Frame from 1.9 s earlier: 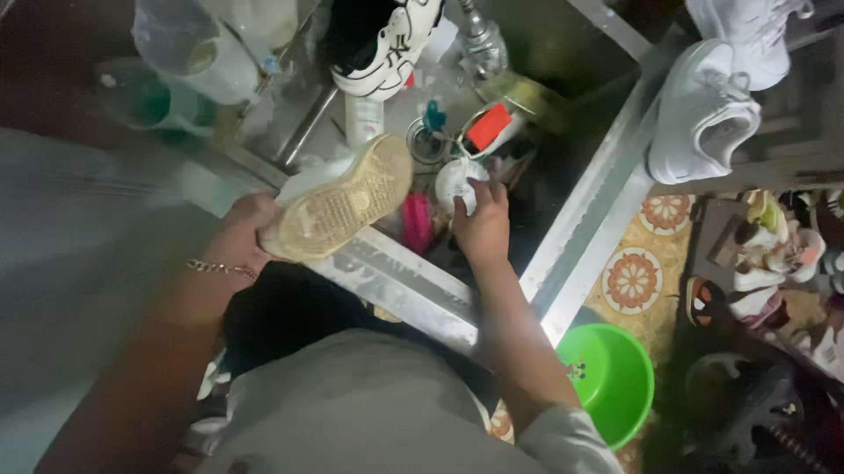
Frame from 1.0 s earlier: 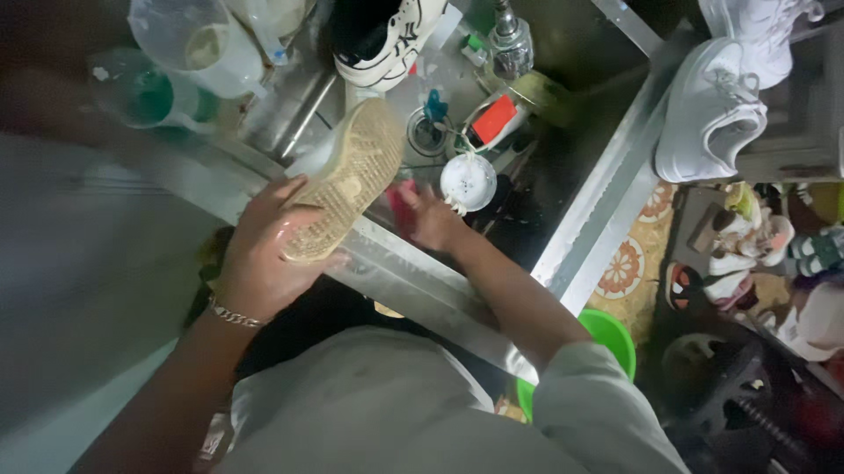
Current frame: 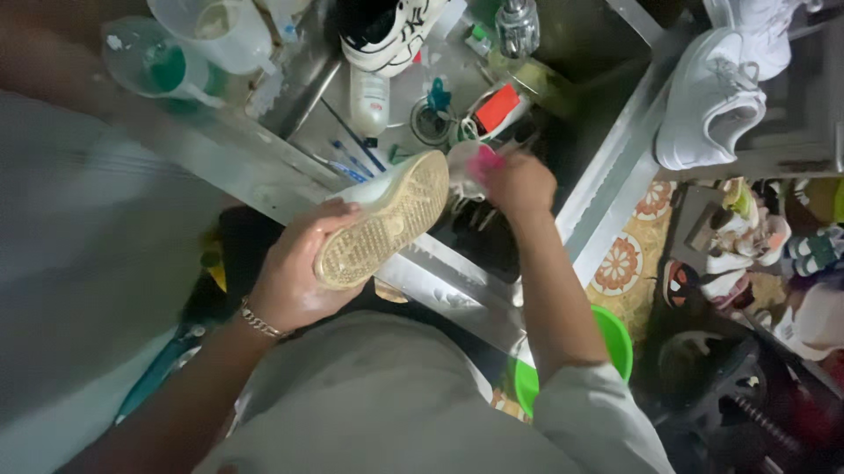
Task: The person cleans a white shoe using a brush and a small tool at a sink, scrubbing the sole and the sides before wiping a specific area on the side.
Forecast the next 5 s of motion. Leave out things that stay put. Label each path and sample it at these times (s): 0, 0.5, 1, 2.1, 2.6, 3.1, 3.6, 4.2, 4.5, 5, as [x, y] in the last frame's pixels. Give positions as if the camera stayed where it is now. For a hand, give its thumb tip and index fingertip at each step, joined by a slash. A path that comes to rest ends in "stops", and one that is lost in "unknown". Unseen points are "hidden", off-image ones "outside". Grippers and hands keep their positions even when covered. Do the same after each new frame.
white sneaker with tan sole and navy heel: [382, 219] [433, 247] [449, 229] [441, 223] [432, 250] [444, 222] [432, 250] [433, 246] [434, 242] [429, 250]
pink scrub brush: [483, 165] [477, 241] [415, 291] [423, 285] [468, 226] [417, 280] [472, 240] [456, 268] [443, 281] [471, 245]
left hand: [374, 269]/[356, 216] [432, 294]/[422, 240] [427, 293]/[416, 244] [431, 291]/[413, 243] [424, 298]/[418, 235] [421, 306]/[412, 221] [425, 304]/[428, 242] [422, 307]/[423, 238] [436, 303]/[422, 240] [426, 310]/[423, 240]
right hand: [484, 166]/[502, 171] [477, 245]/[487, 244] [423, 262]/[429, 292] [396, 277]/[418, 306] [469, 211]/[481, 238] [390, 275]/[400, 299] [463, 232]/[474, 252] [441, 265]/[452, 287] [424, 284]/[433, 308] [463, 234]/[477, 259]

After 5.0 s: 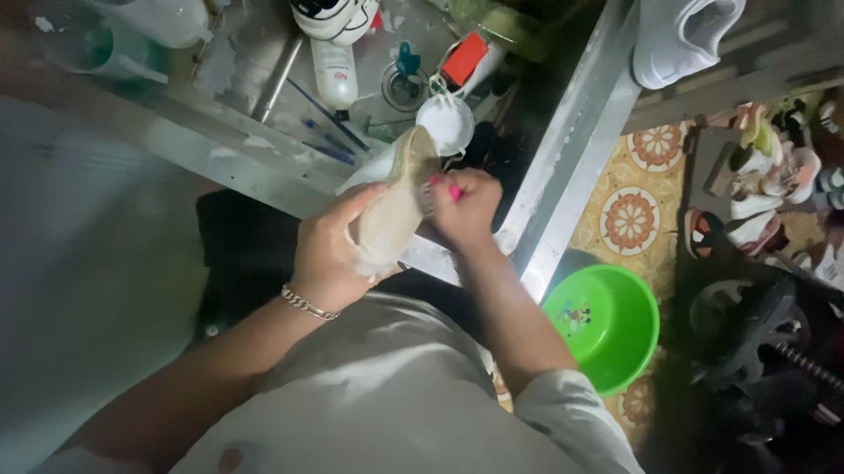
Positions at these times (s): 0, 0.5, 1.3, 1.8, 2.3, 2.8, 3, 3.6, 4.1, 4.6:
white sneaker with tan sole and navy heel: [393, 198] [356, 243] [349, 255] [326, 269] [351, 252] [328, 261] [342, 249] [341, 242] [340, 237] [357, 238]
pink scrub brush: [440, 191] [394, 228] [415, 158] [361, 210] [422, 153] [368, 222] [432, 184] [445, 138] [441, 125] [406, 216]
left hand: [400, 261]/[384, 187] [362, 309]/[347, 228] [334, 340]/[322, 242] [316, 329]/[320, 243] [329, 339]/[322, 247] [322, 322]/[309, 246] [329, 319]/[307, 244] [326, 319]/[305, 233] [327, 310]/[304, 231] [358, 306]/[327, 235]
right hand: [434, 183]/[453, 208] [374, 243]/[397, 268] [412, 149]/[436, 167] [331, 223]/[360, 249] [415, 144]/[437, 164] [364, 241]/[358, 264] [412, 175]/[433, 198] [437, 129]/[450, 156] [447, 103]/[448, 128] [403, 205]/[391, 229]

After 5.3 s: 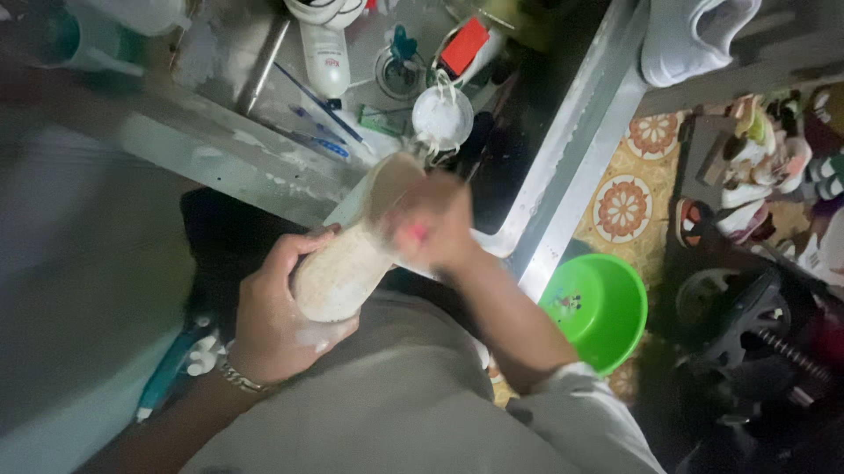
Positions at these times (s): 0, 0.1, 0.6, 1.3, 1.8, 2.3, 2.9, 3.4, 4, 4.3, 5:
white sneaker with tan sole and navy heel: [356, 241] [360, 240] [360, 244] [368, 242] [368, 244] [376, 219] [386, 199] [372, 238] [356, 250] [352, 249] [310, 156]
pink scrub brush: [409, 229] [435, 184] [408, 245] [439, 197] [418, 228] [381, 245] [371, 254] [405, 222] [425, 150] [422, 143] [445, 115]
left hand: [355, 319]/[324, 243] [349, 323]/[325, 242] [355, 321]/[328, 242] [364, 319]/[339, 244] [365, 323]/[348, 247] [377, 311]/[358, 232] [377, 295]/[358, 207] [377, 303]/[365, 211] [336, 340]/[330, 248] [337, 333]/[328, 248] [316, 246]/[342, 227]
right hand: [402, 213]/[416, 233] [431, 173]/[425, 185] [397, 237]/[403, 253] [434, 179]/[460, 209] [412, 210]/[432, 241] [370, 252]/[405, 286] [332, 293]/[367, 302] [385, 213]/[411, 234] [421, 138]/[436, 163] [411, 133]/[439, 154] [438, 94]/[445, 130]

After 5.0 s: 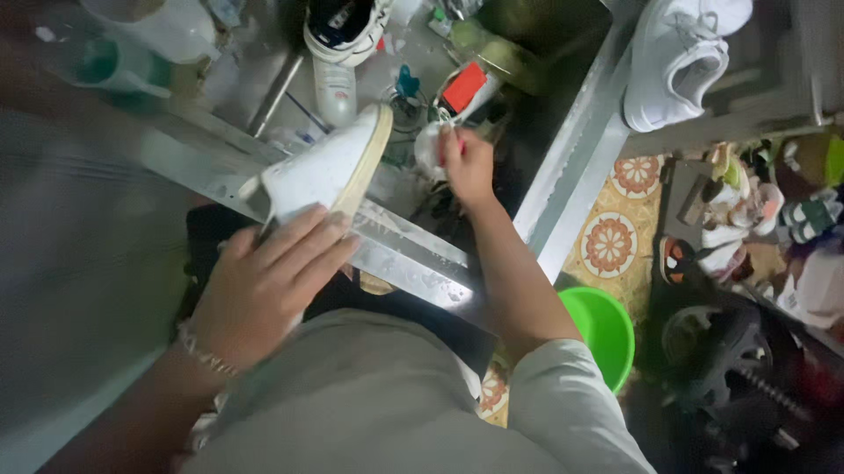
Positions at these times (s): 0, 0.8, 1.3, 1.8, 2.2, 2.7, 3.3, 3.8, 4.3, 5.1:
white sneaker with tan sole and navy heel: [330, 174] [337, 162] [357, 155] [359, 147] [371, 148] [371, 147] [401, 188] [380, 279] [354, 273] [289, 159]
pink scrub brush: [451, 145] [480, 169] [431, 202] [417, 232] [441, 210] [439, 214] [430, 234] [414, 258] [427, 212] [439, 148]
left hand: [328, 259]/[354, 242] [365, 267]/[338, 199] [409, 252]/[396, 190] [400, 261]/[401, 190] [420, 253]/[411, 193] [414, 254]/[407, 195] [404, 320]/[412, 194] [386, 372]/[416, 218] [338, 349]/[386, 233] [312, 272]/[288, 195]
right hand: [446, 126]/[450, 159] [478, 156]/[483, 178] [422, 191]/[440, 215] [400, 230]/[424, 252] [439, 195]/[456, 225] [435, 203]/[451, 229] [416, 233]/[441, 257] [401, 273]/[427, 294] [426, 199]/[447, 228] [448, 121]/[445, 143]

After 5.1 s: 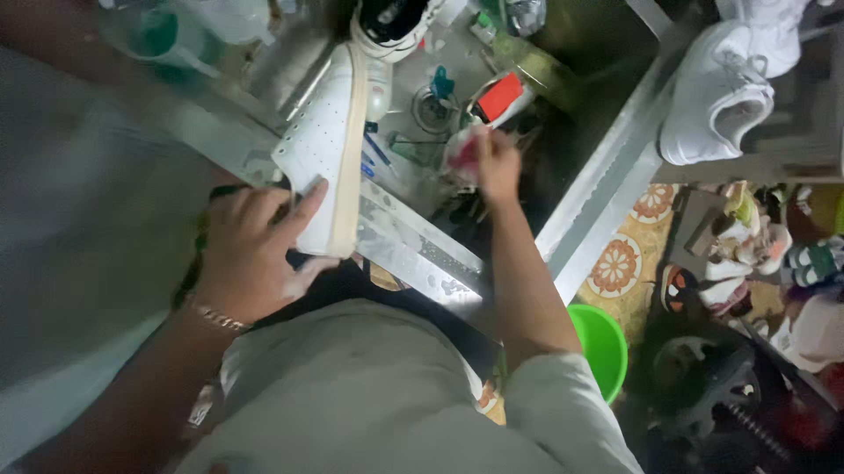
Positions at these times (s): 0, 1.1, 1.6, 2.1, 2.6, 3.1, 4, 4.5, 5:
white sneaker with tan sole and navy heel: [327, 151] [364, 147] [382, 162] [381, 172] [417, 191] [418, 198] [375, 170] [362, 173] [395, 182]
pink scrub brush: [466, 153] [460, 209] [472, 228] [474, 242] [500, 249] [511, 242] [477, 233] [451, 161] [530, 184]
left hand: [334, 266]/[324, 188] [432, 247]/[426, 169] [439, 264]/[440, 196] [447, 265]/[447, 202] [464, 262]/[463, 192] [471, 264]/[470, 192] [429, 267]/[454, 206] [380, 270]/[388, 256] [414, 245]/[412, 226]
right hand: [479, 127]/[472, 149] [468, 193]/[472, 230] [474, 218]/[482, 248] [466, 229]/[481, 262] [500, 239]/[499, 282] [515, 233]/[505, 276] [465, 218]/[478, 253] [447, 154]/[456, 152] [548, 172]/[534, 193]

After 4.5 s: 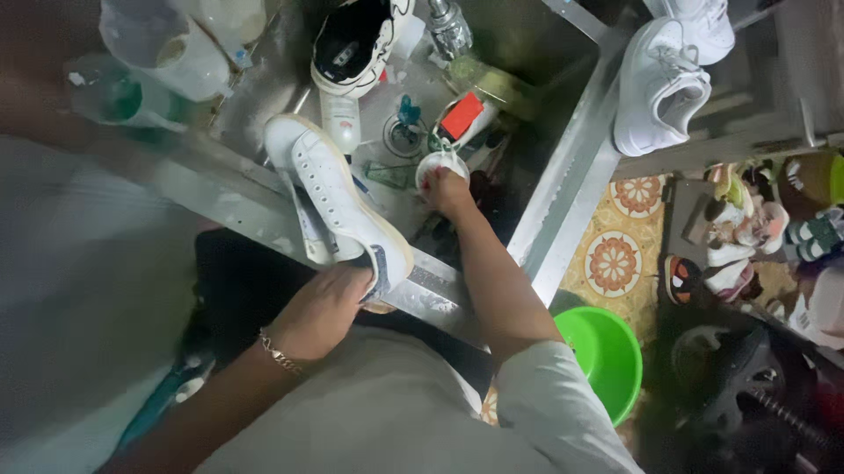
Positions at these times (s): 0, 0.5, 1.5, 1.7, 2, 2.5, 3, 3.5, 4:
white sneaker with tan sole and navy heel: [336, 204] [361, 207] [439, 219] [430, 212] [401, 201] [336, 203] [361, 223] [363, 257] [364, 283]
pink scrub brush: [427, 183] [491, 193] [515, 199] [500, 206] [480, 196] [437, 161] [465, 183] [479, 197] [460, 246]
left hand: [363, 294]/[370, 280] [388, 264]/[384, 247] [462, 235]/[449, 222] [459, 223]/[448, 216] [401, 205]/[393, 224] [343, 209]/[339, 236] [383, 227]/[389, 191] [395, 262]/[394, 255] [402, 322]/[413, 303]
right hand: [422, 176]/[431, 174] [505, 180]/[496, 201] [529, 184]/[523, 228] [504, 204]/[506, 240] [489, 182]/[485, 220] [446, 143]/[442, 159] [460, 186]/[463, 194] [492, 199]/[484, 216] [444, 230]/[459, 258]

